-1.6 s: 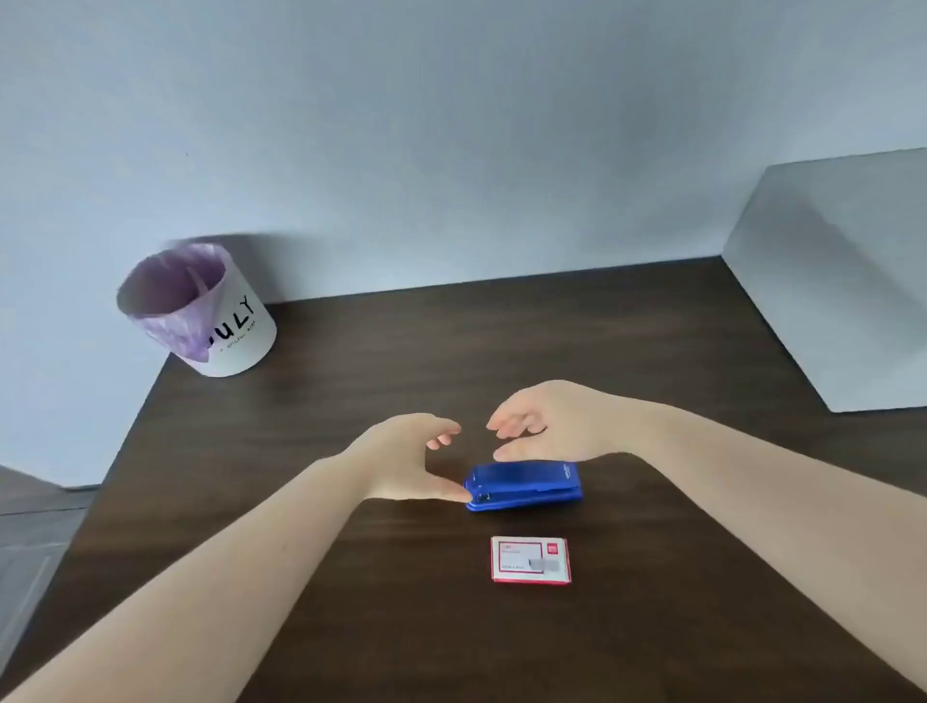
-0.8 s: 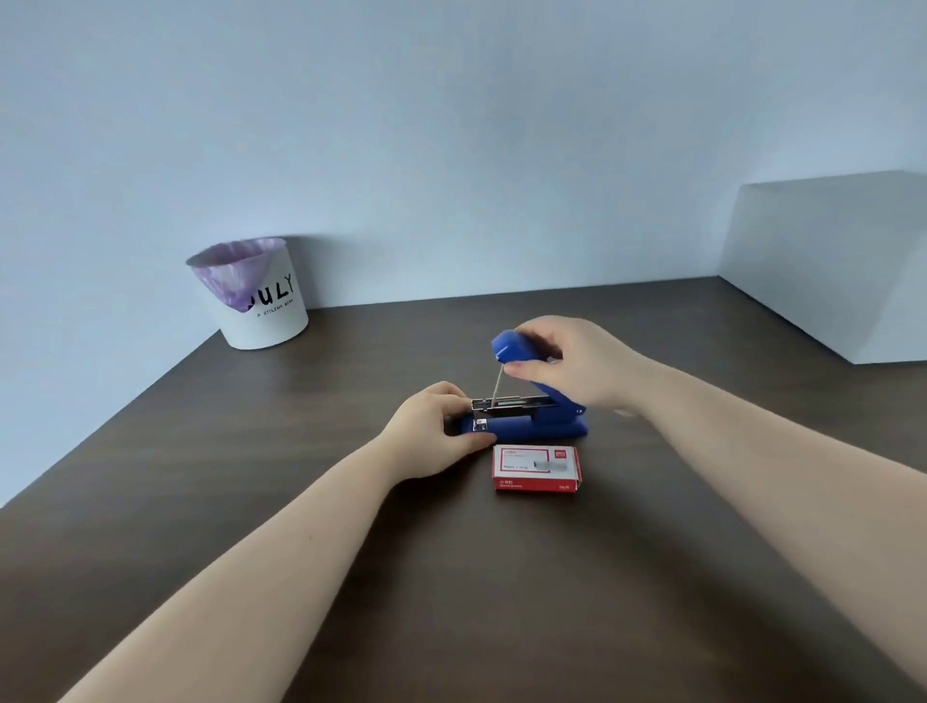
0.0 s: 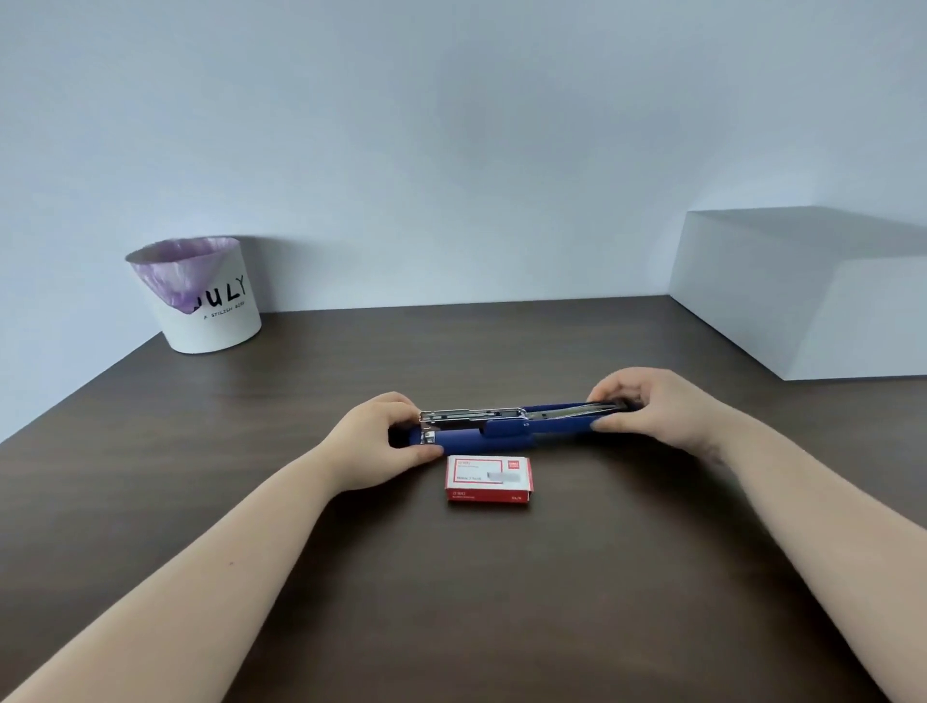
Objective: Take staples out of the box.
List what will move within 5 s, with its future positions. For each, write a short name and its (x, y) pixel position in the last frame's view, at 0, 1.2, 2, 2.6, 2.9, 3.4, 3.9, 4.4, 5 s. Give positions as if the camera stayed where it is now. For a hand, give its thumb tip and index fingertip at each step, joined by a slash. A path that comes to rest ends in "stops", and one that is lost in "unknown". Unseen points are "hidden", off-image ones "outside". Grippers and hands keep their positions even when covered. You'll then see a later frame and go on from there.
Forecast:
red and white staple box: (488, 478) (494, 459) (485, 445) (467, 438) (472, 449) (478, 458) (470, 467) (474, 471) (484, 472)
strip of metal staples: hidden hidden hidden hidden hidden (527, 480) (548, 432) (538, 445) (522, 442)
left hand: (439, 449)/(423, 439) (469, 488)/(458, 443) (474, 484)/(479, 416) (460, 465)/(466, 412) (463, 470)/(467, 419) (471, 482)/(480, 428) (466, 494)/(467, 441) (470, 501)/(470, 449) (477, 510)/(474, 453)
right hand: (598, 432)/(593, 412) (523, 485)/(506, 442) (540, 469)/(529, 431) (536, 478)/(520, 421) (541, 464)/(526, 424) (529, 481)/(521, 477) (548, 437)/(557, 438) (537, 452)/(541, 446) (527, 451)/(529, 446)

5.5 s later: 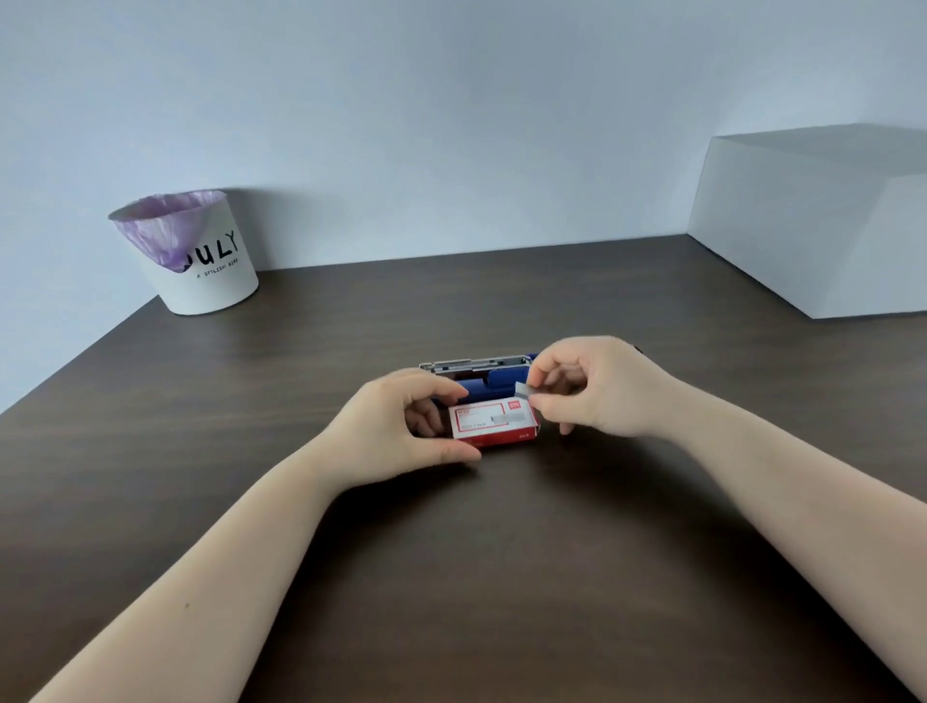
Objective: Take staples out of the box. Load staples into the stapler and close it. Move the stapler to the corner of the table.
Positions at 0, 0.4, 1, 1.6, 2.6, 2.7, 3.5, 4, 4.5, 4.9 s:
blue stapler: (495, 375) (495, 375) (472, 383) (473, 382) (484, 380) (484, 379) (460, 372) (476, 364) (620, 311) (703, 265)
strip of metal staples: (523, 390) (501, 355) (490, 364) hidden hidden hidden hidden hidden hidden hidden
left hand: (474, 455)/(471, 399) (422, 378)/(418, 334) (438, 396)/(433, 351) (439, 399)/(432, 351) (438, 403)/(431, 358) (439, 404)/(432, 359) (437, 402)/(434, 364) (446, 389)/(427, 348) (549, 289)/(543, 300) (627, 286)/(616, 295)
right hand: (526, 401)/(532, 393) (513, 348)/(503, 352) (498, 355)/(496, 364) (515, 355)/(508, 370) (559, 380)/(572, 365) (566, 374)/(576, 357) (464, 370)/(445, 342) (506, 367)/(502, 345) (632, 325)/(639, 311) (716, 282)/(726, 283)

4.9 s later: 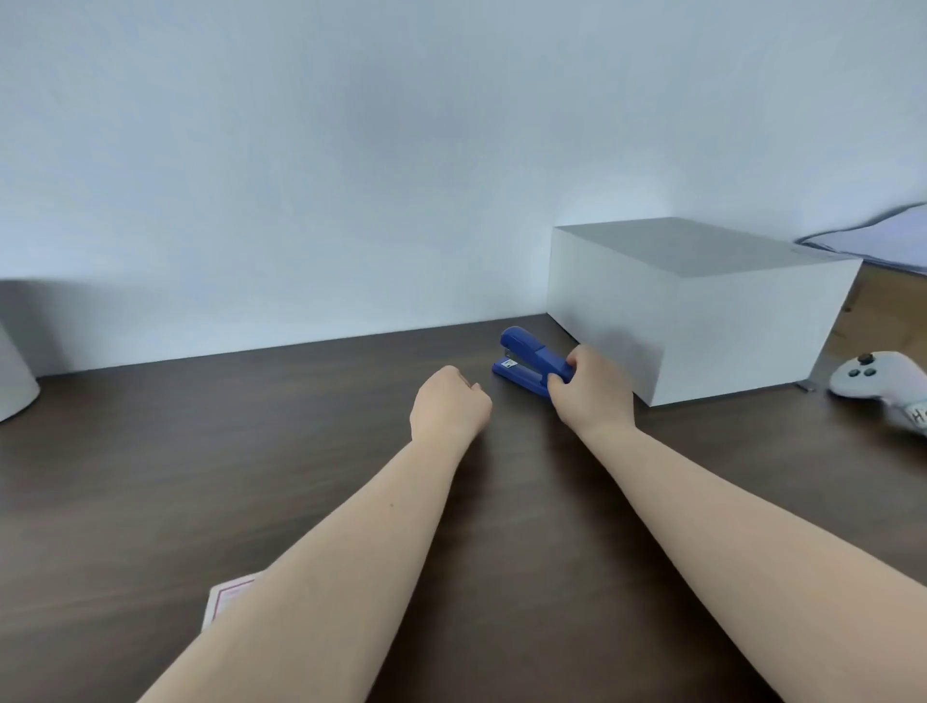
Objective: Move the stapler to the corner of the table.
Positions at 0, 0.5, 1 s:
blue stapler: (535, 364) (535, 331) (541, 314)
left hand: (472, 382)/(465, 390) (483, 357)/(481, 368) (486, 359)/(484, 368)
right hand: (558, 374)/(570, 374) (552, 340)/(556, 337) (569, 325)/(564, 320)

